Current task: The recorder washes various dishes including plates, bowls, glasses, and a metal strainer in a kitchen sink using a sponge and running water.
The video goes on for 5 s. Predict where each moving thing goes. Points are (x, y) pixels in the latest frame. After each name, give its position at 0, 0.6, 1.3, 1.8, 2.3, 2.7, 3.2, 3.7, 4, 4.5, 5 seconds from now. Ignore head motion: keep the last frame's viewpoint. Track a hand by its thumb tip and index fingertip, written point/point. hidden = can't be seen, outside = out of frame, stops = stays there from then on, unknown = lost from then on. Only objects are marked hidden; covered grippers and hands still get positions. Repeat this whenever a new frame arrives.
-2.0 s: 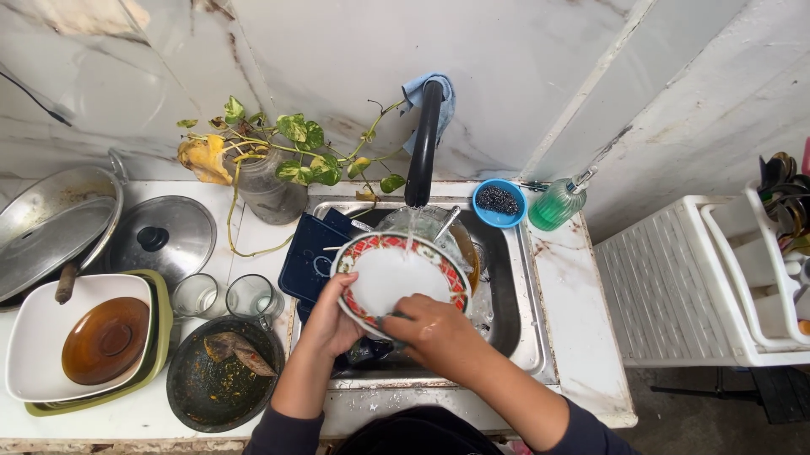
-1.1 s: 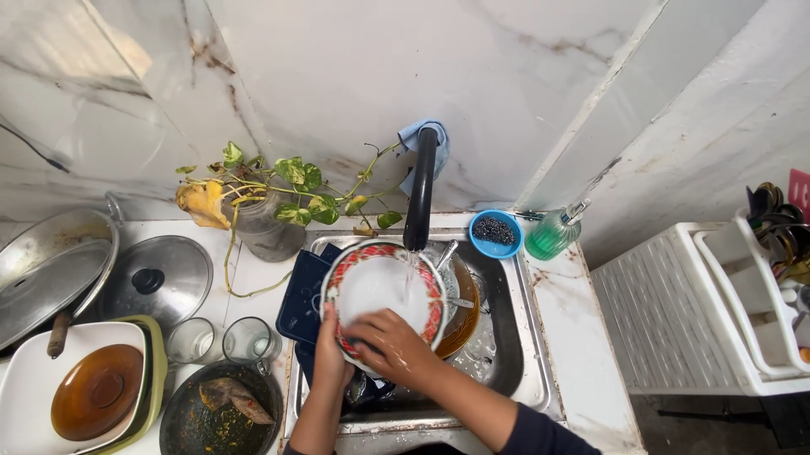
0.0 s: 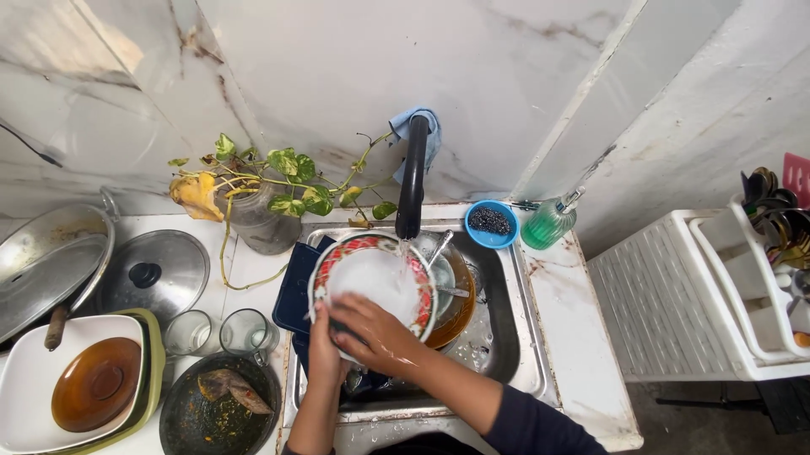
white plate with red patterned rim: (373, 292) (383, 297) (559, 354) (585, 360) (580, 351) stops
dark green sponge: (342, 327) (460, 322) (613, 431) (605, 430) (599, 422) (608, 419) (579, 266) (564, 165) (572, 153) (521, 199) (459, 255)
large clear glass plate: (430, 272) (430, 272) (422, 278) (426, 277) (453, 291) (428, 277) (455, 263) (536, 208) (528, 207) (407, 260) (394, 273)
cream plastic ladle: hidden hidden (392, 265) (377, 284) (400, 299) (399, 273) (399, 273) (399, 273) (399, 273) hidden hidden
left hand: (319, 304)/(343, 293) (351, 324)/(360, 310) (386, 285)/(365, 283) (388, 297)/(390, 298) (408, 321)/(415, 320) (395, 311)/(386, 285) (397, 306)/(403, 291) (493, 243)/(484, 219) (481, 233)/(477, 214) (356, 267)/(365, 253) (349, 276)/(368, 266)
right hand: (343, 335)/(333, 309) (460, 285)/(447, 287) (607, 392)/(594, 375) (612, 400)/(609, 383) (605, 391)/(606, 379) (595, 386)/(615, 406) (567, 253)/(576, 257) (565, 163)/(572, 162) (561, 153)/(572, 150) (403, 248)/(401, 225) (371, 292)/(366, 259)

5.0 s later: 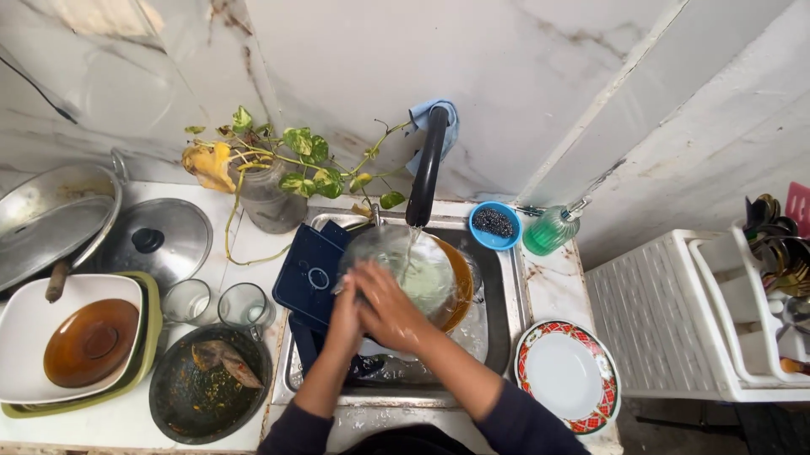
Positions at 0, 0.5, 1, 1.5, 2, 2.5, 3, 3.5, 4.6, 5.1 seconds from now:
dark green sponge: (460, 265) (382, 325) (447, 294) (438, 239) (418, 245) (447, 296) (361, 320) hidden (448, 293) (555, 336)
large clear glass plate: (395, 278) (389, 281) (406, 291) (421, 301) (408, 295) (408, 286) (380, 274) (374, 273) (414, 272) (534, 289)
left hand: (349, 277)/(369, 269) (345, 272)/(366, 264) (351, 280)/(357, 275) (381, 269)/(389, 289) (355, 268)/(374, 290) (354, 265)/(363, 278) (351, 282)/(356, 260) (325, 273)/(347, 258) (377, 304)/(378, 301) (396, 291)/(390, 283)
right hand: (370, 295)/(368, 262) (384, 338)/(371, 305) (440, 273)/(436, 270) (425, 238)/(431, 230) (404, 249)/(406, 238) (459, 275)/(460, 277) (371, 336)/(368, 313) (384, 320)/(381, 306) (442, 291)/(442, 276) (555, 324)/(568, 302)

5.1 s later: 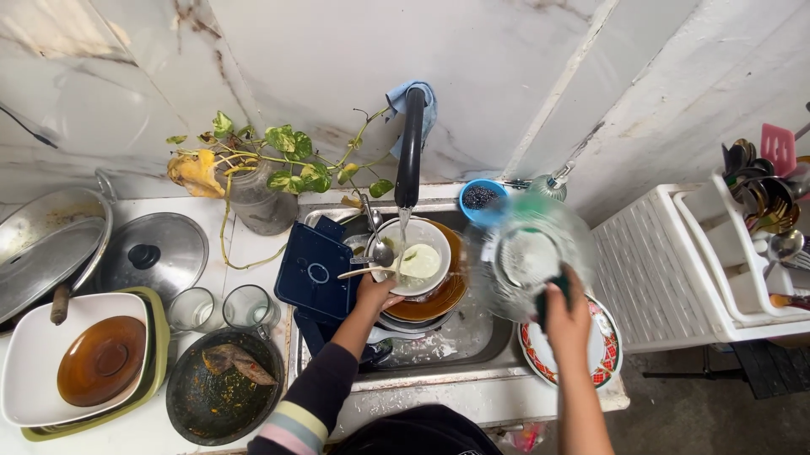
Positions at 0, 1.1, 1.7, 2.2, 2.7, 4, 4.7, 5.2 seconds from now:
dark green sponge: (552, 298) (611, 381) (580, 308) (568, 141) (572, 143) hidden (439, 294) (363, 268)
large clear glass plate: (528, 257) (576, 333) stops
white ceramic bowl with rooster print: (410, 255) (430, 276) (409, 242) (508, 198) (532, 183) (410, 253) (396, 253) (406, 264)
left hand: (395, 275)/(387, 269) (404, 300)/(425, 305) (380, 272)/(372, 261) (479, 229)/(455, 215) (504, 210)/(489, 201) (361, 254)/(369, 252) (357, 238)/(378, 237) (360, 253)/(379, 253)
right hand: (552, 287)/(562, 265) (594, 360)/(617, 378) (574, 293)/(573, 295) (559, 140)/(569, 138) (560, 142)/(570, 140) (374, 261)/(370, 224) (444, 235)/(425, 240) (369, 270)/(366, 258)

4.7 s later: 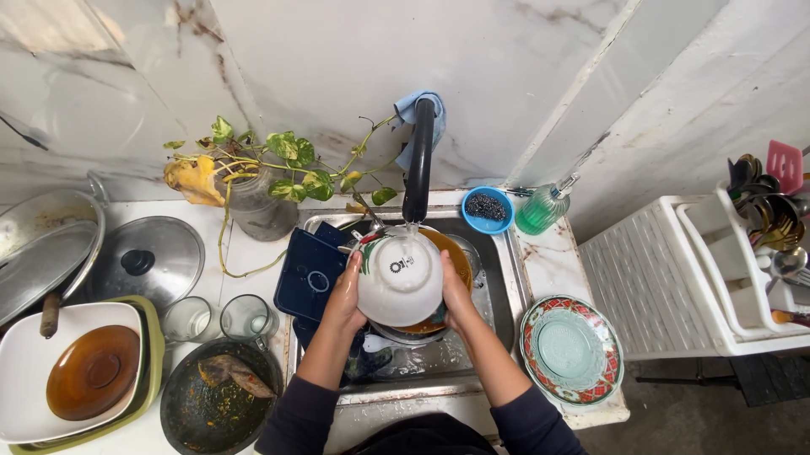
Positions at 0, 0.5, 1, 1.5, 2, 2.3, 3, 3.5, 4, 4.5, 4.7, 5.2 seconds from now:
dark green sponge: (439, 311) (365, 289) (384, 269) (391, 255) (395, 268) (398, 259) (401, 263) (405, 259) (384, 317) hidden hidden hidden
white ceramic bowl with rooster print: (400, 277) (409, 286) (403, 302) (405, 310) (406, 313) (409, 312) (410, 314) (409, 312) (402, 278) (418, 283) (427, 280) (431, 275)
left hand: (358, 255)/(379, 253) (359, 267)/(379, 268) (356, 262)/(385, 270) (366, 263)/(391, 267) (371, 260)/(391, 265) (377, 262)/(400, 280) (384, 261)/(401, 271) (383, 260)/(401, 272) (356, 253)/(381, 264) (367, 264)/(390, 262) (375, 268)/(387, 266) (380, 270)/(392, 264)
right hand: (445, 252)/(425, 255) (371, 291)/(368, 280) (378, 267)/(381, 256) (381, 265)/(388, 252) (389, 275)/(392, 261) (390, 272)/(393, 256) (397, 275)/(393, 261) (402, 269)/(398, 250) (371, 310)/(386, 309) (457, 259)/(435, 257) (470, 258)/(445, 257) (480, 258)/(453, 254)

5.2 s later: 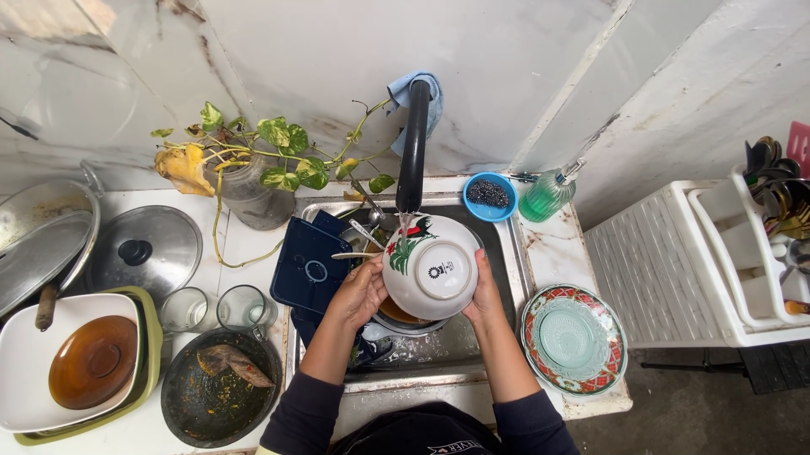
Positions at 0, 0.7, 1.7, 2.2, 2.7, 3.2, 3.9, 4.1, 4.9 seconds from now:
dark green sponge: hidden hidden (403, 269) (402, 259) (402, 249) (448, 270) (521, 304) (544, 314) (555, 361)
white ceramic bowl with rooster print: (432, 267) (429, 267) (395, 269) (413, 261) (393, 261) (418, 276) (471, 289) (532, 311) (588, 353)
left hand: (380, 261)/(392, 254) (379, 260)/(389, 259) (365, 260)/(379, 255) (360, 248)/(379, 244) (354, 254)/(370, 248) (368, 260)/(386, 262) (393, 289)/(370, 287) (401, 290)/(367, 279) (407, 294)/(371, 285)
right hand: (482, 249)/(456, 245) (478, 251)/(452, 248) (394, 276)/(394, 263) (367, 259)/(374, 220) (393, 231)/(394, 240) (379, 277)/(386, 241) (487, 268)/(480, 271) (518, 317)/(532, 304) (541, 359)/(551, 355)

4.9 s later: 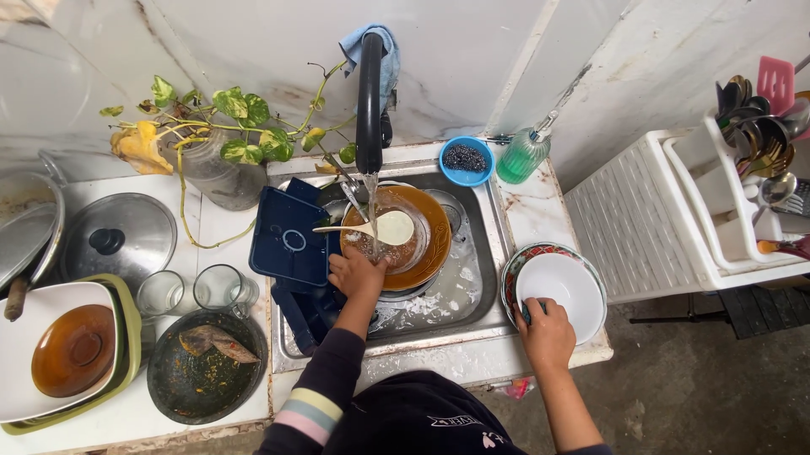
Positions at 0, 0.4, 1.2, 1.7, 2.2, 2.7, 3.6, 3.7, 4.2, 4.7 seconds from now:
dark green sponge: (532, 310) (531, 302) (531, 108) (531, 109) (395, 187) (404, 201) (419, 223) (405, 213) (427, 258) (528, 285)
small clear glass dish: (386, 238) (399, 238) (406, 238) (485, 173) (425, 211) (361, 236) (372, 244) (380, 244) (402, 255) (536, 262)
left hand: (388, 260)/(352, 253) (379, 255)/(365, 256) (384, 257)/(386, 251) (461, 177)/(459, 166) (387, 203)/(398, 199) (331, 229)/(353, 223) (340, 238)/(351, 236) (354, 241)/(362, 241) (364, 248)/(368, 249) (376, 258)/(344, 249)
right hand: (518, 309)/(527, 305) (510, 299)/(531, 297) (525, 107)/(536, 102) (527, 114)/(537, 103) (402, 188)/(407, 173) (368, 260)/(348, 233) (405, 212)/(413, 213) (394, 213)/(403, 203) (426, 239)/(423, 236) (519, 288)/(523, 272)

